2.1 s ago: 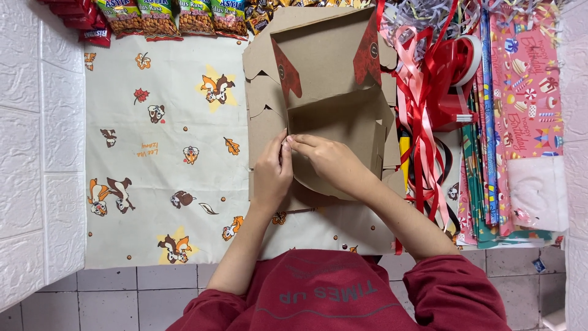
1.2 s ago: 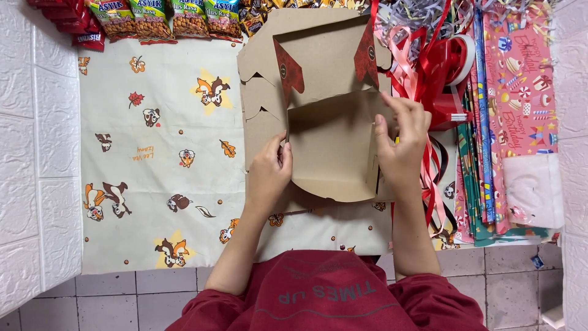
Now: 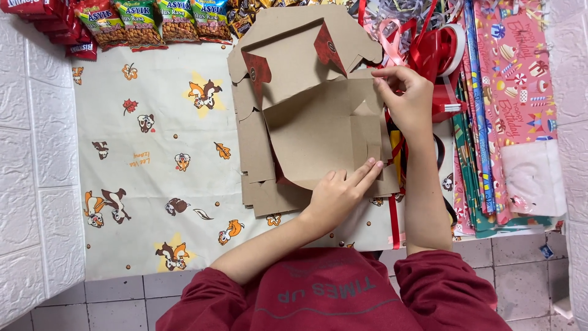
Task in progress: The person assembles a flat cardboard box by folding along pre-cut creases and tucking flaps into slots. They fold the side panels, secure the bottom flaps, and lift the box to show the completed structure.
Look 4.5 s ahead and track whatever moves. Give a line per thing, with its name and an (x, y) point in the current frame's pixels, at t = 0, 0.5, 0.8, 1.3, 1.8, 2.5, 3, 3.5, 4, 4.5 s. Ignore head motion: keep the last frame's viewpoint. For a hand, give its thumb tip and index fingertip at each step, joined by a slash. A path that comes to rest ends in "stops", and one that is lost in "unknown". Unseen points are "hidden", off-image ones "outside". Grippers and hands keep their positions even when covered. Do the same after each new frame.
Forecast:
left hand: (356, 181)/(377, 166) (352, 176)/(374, 158) (352, 178)/(372, 159) (355, 181)/(371, 162) (356, 176)/(378, 160) (352, 173)/(371, 157) (351, 175)/(374, 157) (348, 174)/(370, 157) (361, 176)/(367, 147) (355, 109)/(358, 115)
right hand: (376, 79)/(375, 70) (360, 97)/(354, 86) (370, 112)/(369, 102) (371, 121)/(370, 116) (370, 121)/(370, 111) (367, 122)/(367, 120) (376, 123)/(374, 119) (369, 126)/(370, 124) (367, 121)/(365, 117) (364, 136)/(366, 125)

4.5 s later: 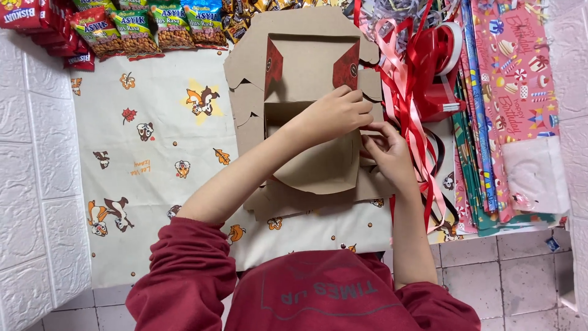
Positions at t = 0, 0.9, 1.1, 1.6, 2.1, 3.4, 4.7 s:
brown cardboard box with red flaps: (311, 114) (302, 118) (301, 121) (312, 107) (313, 107) (314, 116) (314, 114)
left hand: (353, 112)/(356, 118) (353, 115)/(352, 123) (355, 126)/(354, 133) (276, 106)/(287, 100) (280, 138)/(263, 108) (276, 146)/(262, 109) (277, 142)/(264, 107)
right hand: (363, 138)/(365, 128) (362, 152)/(360, 142) (359, 150)/(358, 138) (358, 147)/(361, 130) (370, 118)/(363, 103) (363, 135)/(369, 138) (364, 121)/(363, 104)

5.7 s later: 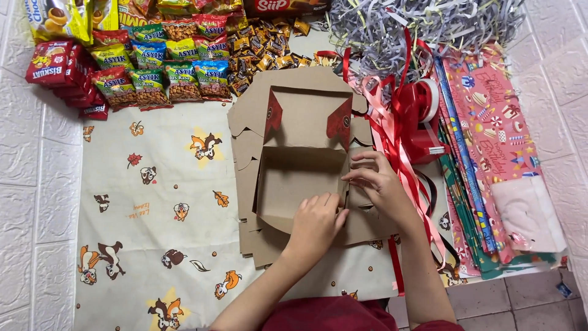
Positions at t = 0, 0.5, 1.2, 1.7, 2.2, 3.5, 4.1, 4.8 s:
left hand: (345, 213)/(338, 207) (341, 215)/(340, 213) (342, 207)/(340, 205) (343, 205)/(338, 200) (262, 179)/(251, 157) (269, 181)/(259, 154) stops
right hand: (350, 181)/(343, 177) (342, 181)/(343, 182) (364, 166)/(358, 155) (343, 173)/(344, 149) (343, 159)/(339, 138) (363, 156)/(348, 140) (353, 167)/(349, 141) (350, 170)/(348, 142)

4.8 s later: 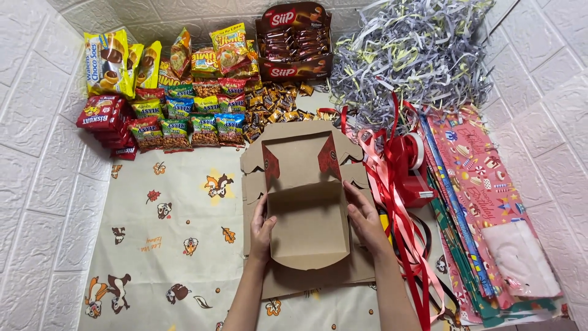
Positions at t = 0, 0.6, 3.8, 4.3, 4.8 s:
right hand: (347, 206)/(346, 183) (347, 207)/(345, 183) outside (347, 208)/(342, 191) (359, 211)/(350, 195)

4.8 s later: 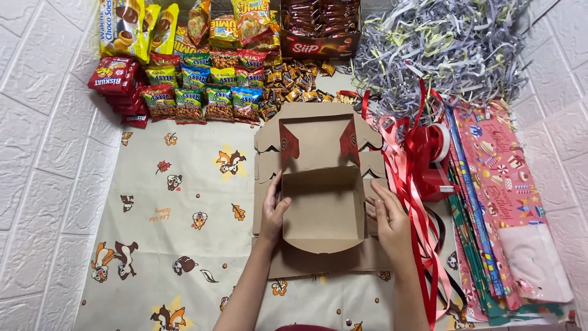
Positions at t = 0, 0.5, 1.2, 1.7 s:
left hand: (290, 200)/(280, 172) (323, 201)/(333, 188) (363, 181)/(370, 187) (362, 184)/(365, 192)
right hand: (380, 202)/(371, 184) (368, 205)/(367, 191) (373, 214)/(377, 214) (374, 212)/(375, 211)

